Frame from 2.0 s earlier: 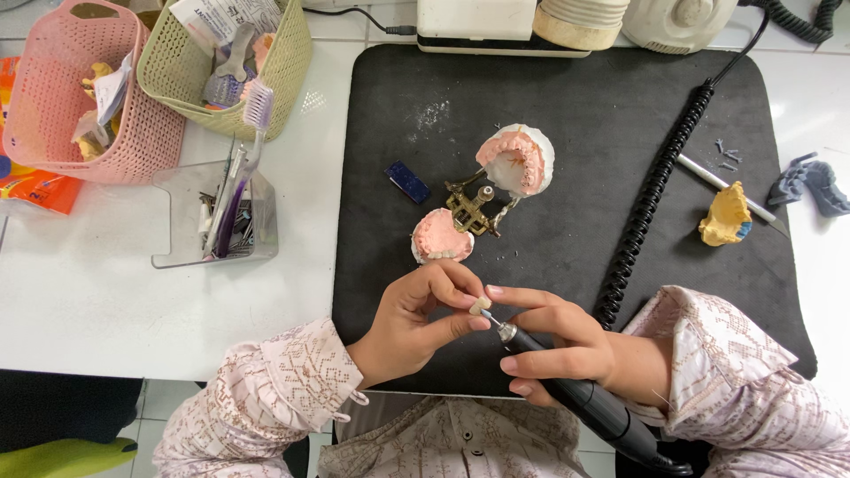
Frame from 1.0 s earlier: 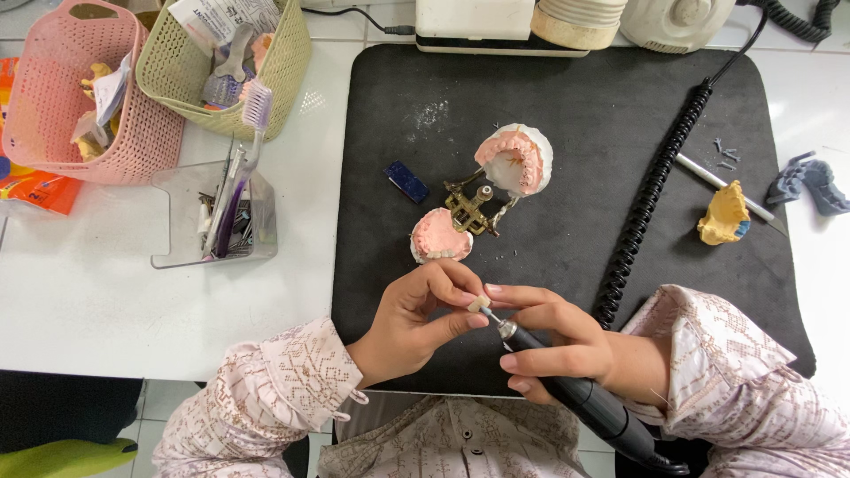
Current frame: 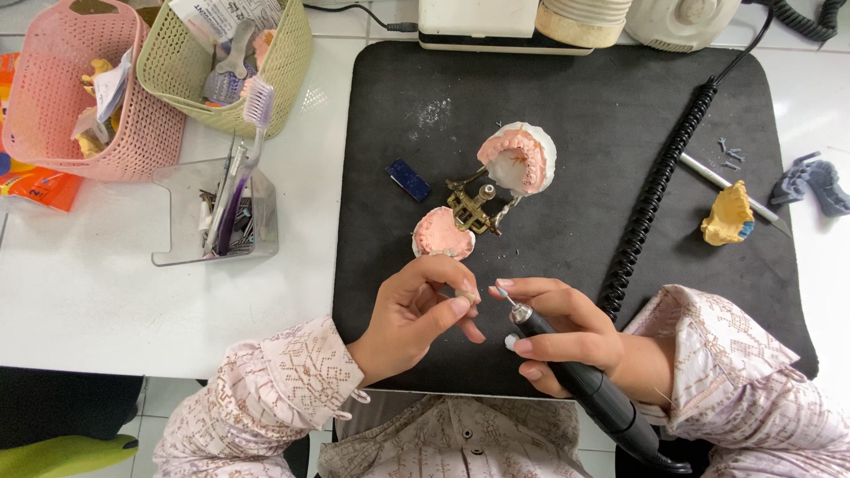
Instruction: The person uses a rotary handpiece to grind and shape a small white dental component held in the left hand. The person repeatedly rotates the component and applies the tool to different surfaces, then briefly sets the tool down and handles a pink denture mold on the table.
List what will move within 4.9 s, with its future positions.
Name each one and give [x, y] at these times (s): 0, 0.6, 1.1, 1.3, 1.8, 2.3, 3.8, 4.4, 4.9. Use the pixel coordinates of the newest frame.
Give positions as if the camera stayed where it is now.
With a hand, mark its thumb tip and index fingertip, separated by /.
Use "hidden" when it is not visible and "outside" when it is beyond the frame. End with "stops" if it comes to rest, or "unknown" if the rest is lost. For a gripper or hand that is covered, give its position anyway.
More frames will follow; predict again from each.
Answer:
black rotary handpiece: [583, 381] [576, 392] [574, 394] [574, 395] [575, 398] [581, 402] [577, 402] [579, 390] [579, 390]
small white dental piece: [469, 293] [474, 308] [477, 309] [478, 310] [478, 312] [484, 319] [484, 319] [484, 316] [473, 293]
left hand: [462, 304]/[467, 290] [468, 318]/[459, 310] [470, 316]/[459, 312] [469, 318]/[460, 312] [470, 319]/[460, 312] [474, 323]/[472, 314] [470, 313]/[475, 308] [470, 312]/[478, 305] [463, 290]/[487, 288]
right hand: [525, 366]/[522, 342] [513, 371]/[512, 358] [511, 374]/[511, 359] [510, 375]/[512, 360] [509, 376]/[512, 365] [518, 381]/[519, 368] [509, 385]/[515, 367] [516, 371]/[519, 353] [516, 375]/[520, 354]

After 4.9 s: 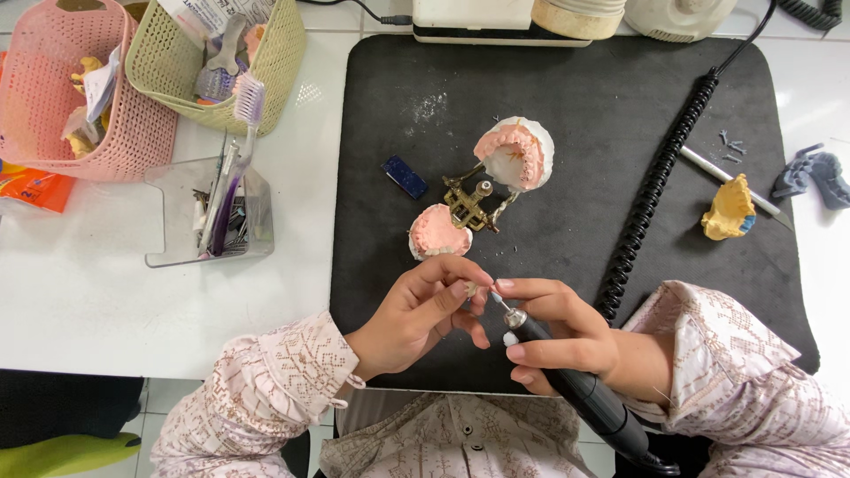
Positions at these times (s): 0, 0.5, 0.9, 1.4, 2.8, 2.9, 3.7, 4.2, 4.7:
black rotary handpiece: [578, 385] [580, 388] [577, 391] [575, 389] [594, 353] [603, 338] [625, 306] [613, 201] [582, 194]
small white dental piece: [470, 288] [476, 290] [475, 293] [479, 298] [410, 237] [409, 234] hidden hidden hidden
left hand: [460, 286]/[484, 284] [464, 288]/[492, 288] [457, 285]/[491, 298] [463, 290]/[494, 297] [410, 246]/[415, 226] [408, 251]/[401, 232] [417, 255]/[417, 247] [416, 261]/[416, 254] [413, 262]/[424, 255]
right hand: [514, 371]/[517, 350] [515, 372]/[519, 352] [513, 376]/[513, 355] [509, 374]/[509, 353] [536, 335]/[537, 308] [548, 309]/[543, 282] [577, 253]/[578, 227] [616, 144]/[613, 134] [676, 78]/[717, 24]

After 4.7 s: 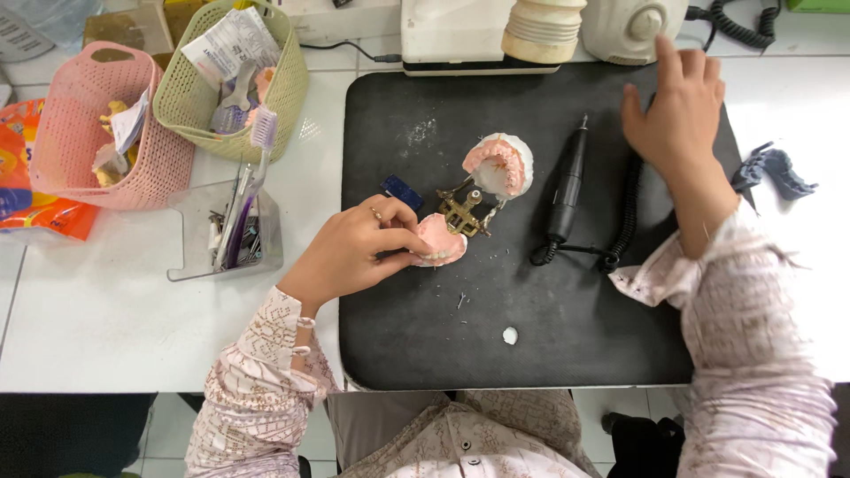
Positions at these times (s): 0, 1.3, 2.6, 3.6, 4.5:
pink denture molds on brass articulator: [466, 207] [466, 207] [475, 208] [493, 204] [491, 209]
dark blue articulating paper strip: [401, 191] [401, 191] [409, 181] [377, 175] [392, 192]
left hand: [414, 261]/[424, 252] [396, 244]/[410, 209] [396, 194]/[407, 188] [358, 180]/[378, 182] [378, 200]/[395, 202]
right hand: [632, 95]/[659, 50] [517, 206]/[513, 187] [513, 202]/[528, 166] [520, 198]/[548, 166] [494, 227]/[530, 169]

